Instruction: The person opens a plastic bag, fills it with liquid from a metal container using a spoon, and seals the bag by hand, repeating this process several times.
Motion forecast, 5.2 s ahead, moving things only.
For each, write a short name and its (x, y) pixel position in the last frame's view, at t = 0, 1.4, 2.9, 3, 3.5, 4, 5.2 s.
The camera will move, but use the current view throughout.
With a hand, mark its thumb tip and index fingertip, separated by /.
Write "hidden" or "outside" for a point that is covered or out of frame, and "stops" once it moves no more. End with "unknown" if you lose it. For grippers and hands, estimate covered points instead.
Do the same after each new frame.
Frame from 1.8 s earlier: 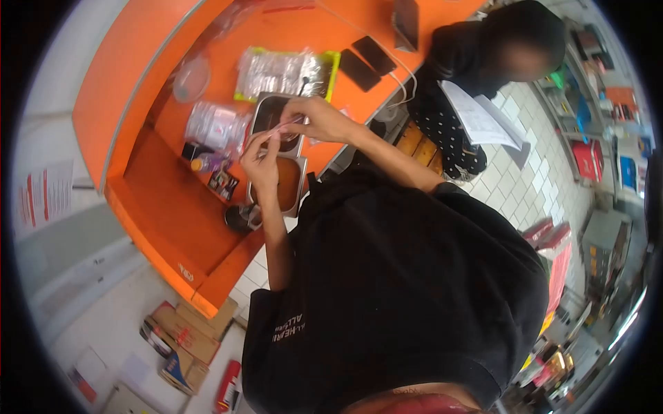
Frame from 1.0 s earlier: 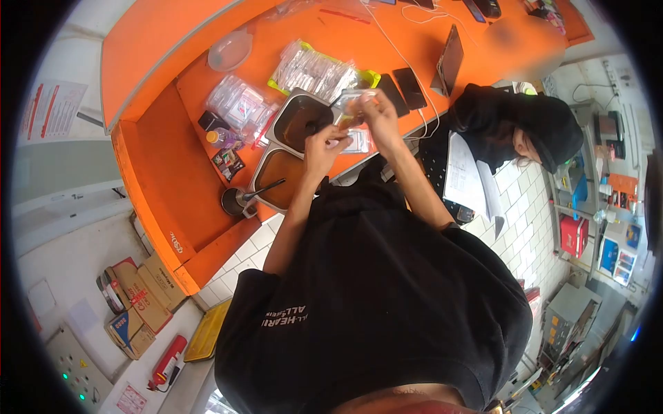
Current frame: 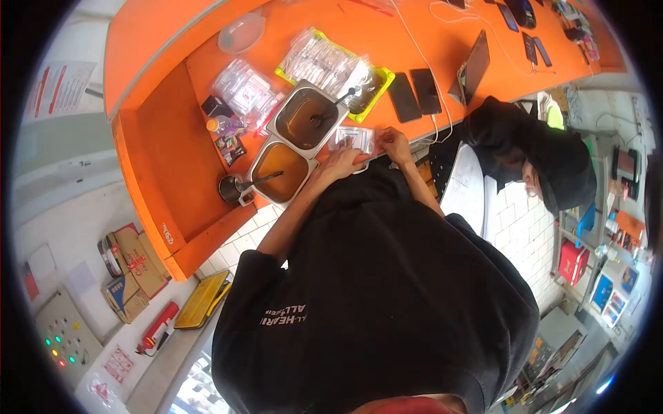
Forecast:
small black ladle: (334, 105) (334, 105) (334, 105) (334, 105) (334, 105) (326, 110) (337, 139)
small clear zip bag: hidden (368, 141) (376, 133) (378, 130) (352, 151) (264, 134) (292, 126)
left hand: (364, 164)/(362, 152) (366, 158)/(357, 147) (373, 129)/(366, 129) (386, 120)/(379, 114) (358, 154)/(358, 129) (275, 134)/(271, 122) (296, 134)/(291, 129)
right hand: (380, 140)/(380, 132) (390, 132)/(391, 131) (390, 135)/(395, 133) (386, 135)/(392, 134) (358, 160)/(355, 150) (329, 95)/(338, 86) (346, 142)/(346, 141)

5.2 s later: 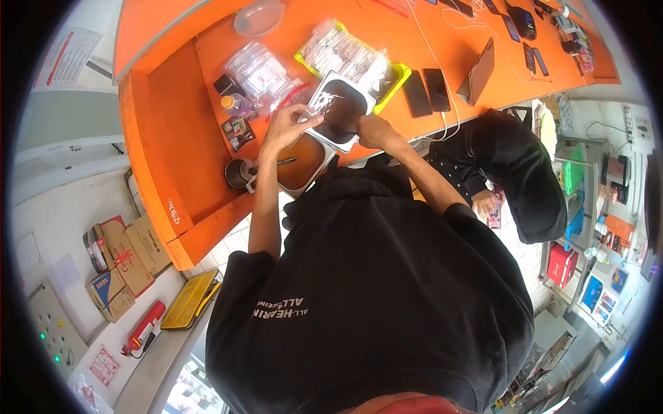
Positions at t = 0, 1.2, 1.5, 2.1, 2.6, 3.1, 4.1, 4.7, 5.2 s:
small black ladle: (352, 128) (358, 106) (358, 97) (354, 102) (354, 94) (354, 109) hidden (350, 92) (350, 92)
small clear zip bag: (316, 109) (307, 102) (318, 101) (325, 103) (323, 103) (308, 104) (326, 106) (375, 86) (381, 77)
left hand: (320, 116)/(313, 111) (324, 106)/(305, 86) (339, 106)/(318, 84) (343, 107)/(322, 86) (344, 108)/(323, 85) (326, 106)/(303, 85) (316, 101)/(314, 96) (294, 100)/(297, 98) (305, 123)/(309, 126)
right hand: (366, 130)/(364, 129) (374, 118)/(370, 116) (377, 112)/(372, 108) (374, 117)/(368, 111) (376, 112)/(368, 106) (361, 111)/(360, 105) (337, 98)/(339, 94) (389, 76)/(388, 75) (384, 72)/(382, 71)

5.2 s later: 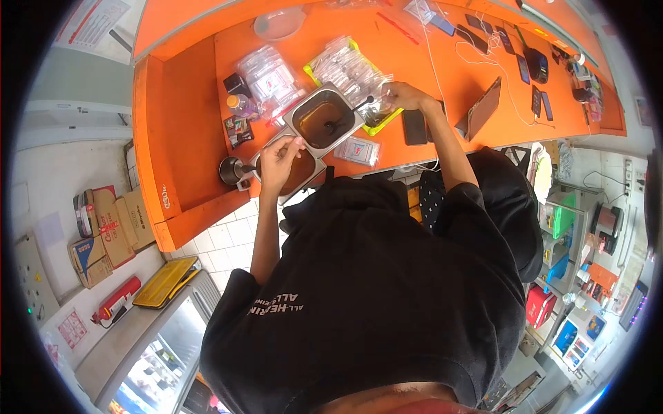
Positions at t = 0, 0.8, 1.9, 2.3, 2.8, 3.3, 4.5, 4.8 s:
small black ladle: (349, 113) (349, 113) (349, 113) (349, 113) (349, 113) (349, 113) (351, 118) (344, 139)
small clear zip bag: hidden (368, 157) (392, 153) (378, 155) (371, 151) (348, 164) (299, 114) (300, 117)
left hand: (300, 136)/(303, 139) (359, 157)/(367, 140) (388, 156)/(388, 157) (379, 158)/(372, 160) (377, 151)/(368, 145) (360, 174)/(361, 150) (313, 124)/(308, 115) (314, 125)/(309, 120)
right hand: (386, 97)/(385, 96) (375, 154)/(376, 151) (410, 150)/(413, 148) (384, 159)/(385, 154) (386, 157)/(390, 157) (356, 169)/(353, 156) (361, 128)/(362, 127) (356, 144)/(357, 143)

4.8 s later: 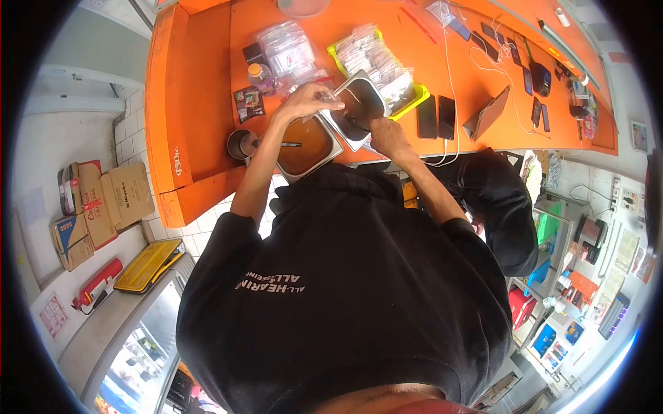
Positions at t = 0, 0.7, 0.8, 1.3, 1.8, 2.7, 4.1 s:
small black ladle: (360, 124) (362, 138) (361, 133) (380, 108) (382, 101) (380, 107) hidden
small clear zip bag: (326, 95) (325, 103) (324, 102) (331, 100) (352, 99) stops
left hand: (341, 104)/(333, 100) (336, 109)/(329, 104) (335, 108)/(329, 103) (346, 112)/(334, 84) (370, 110)/(356, 84) (370, 109)/(359, 83) (366, 105)/(351, 75)
right hand: (377, 130)/(377, 129) (369, 141)/(365, 140) (371, 138)/(367, 139) (393, 125)/(389, 121) (401, 122)/(396, 115) (397, 124)/(394, 116) (372, 104)/(371, 98)

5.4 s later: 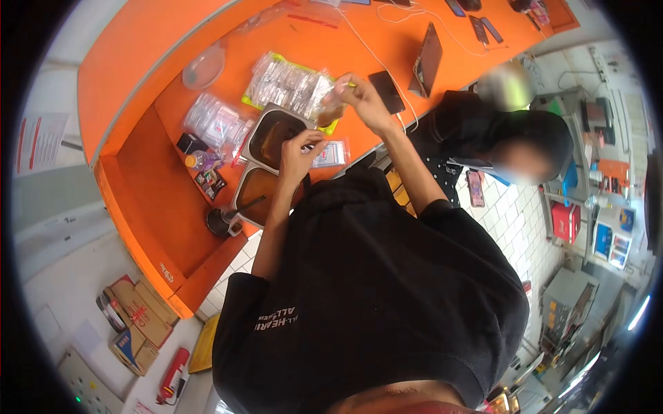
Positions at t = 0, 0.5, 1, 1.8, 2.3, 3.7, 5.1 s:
small black ladle: hidden (304, 144) (304, 144) (304, 144) (304, 144) hidden (295, 133)
small clear zip bag: hidden hidden hidden (344, 157) (363, 146) (323, 145) (248, 144)
left hand: (323, 139)/(320, 132) (304, 154)/(304, 151) (343, 172)/(337, 168) (344, 172)/(337, 163) (353, 153)/(352, 149) (321, 136)/(315, 133) (260, 142)/(257, 141)
right hand: (336, 88)/(333, 88) (322, 81)/(322, 75) (348, 149)/(350, 144) (355, 141)/(357, 141) (375, 139)/(376, 136) (337, 144)/(342, 145) (304, 127)/(304, 124)

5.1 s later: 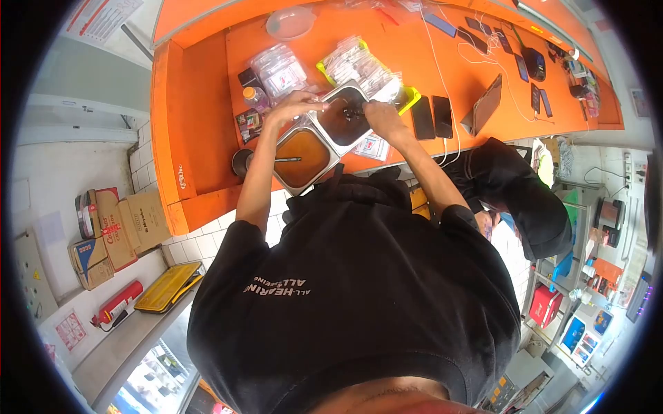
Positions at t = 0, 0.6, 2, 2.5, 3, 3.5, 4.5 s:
small black ladle: (358, 112) (361, 123) (357, 139) (367, 115) (365, 101) stops
small clear zip bag: (314, 101) (322, 103) (318, 118) (311, 111) (334, 104) (341, 103) (337, 99)
left hand: (327, 104)/(321, 104) (334, 105)/(333, 106) (326, 125)/(322, 117) (330, 118)/(317, 97) (353, 111)/(338, 89) (356, 110)/(343, 95) (353, 108)/(339, 85)
right hand: (369, 111)/(369, 109) (374, 122)/(375, 124) (370, 144)/(363, 143) (383, 125)/(379, 127) (387, 116)/(382, 113) (389, 115)/(384, 108) (390, 111)/(384, 105)

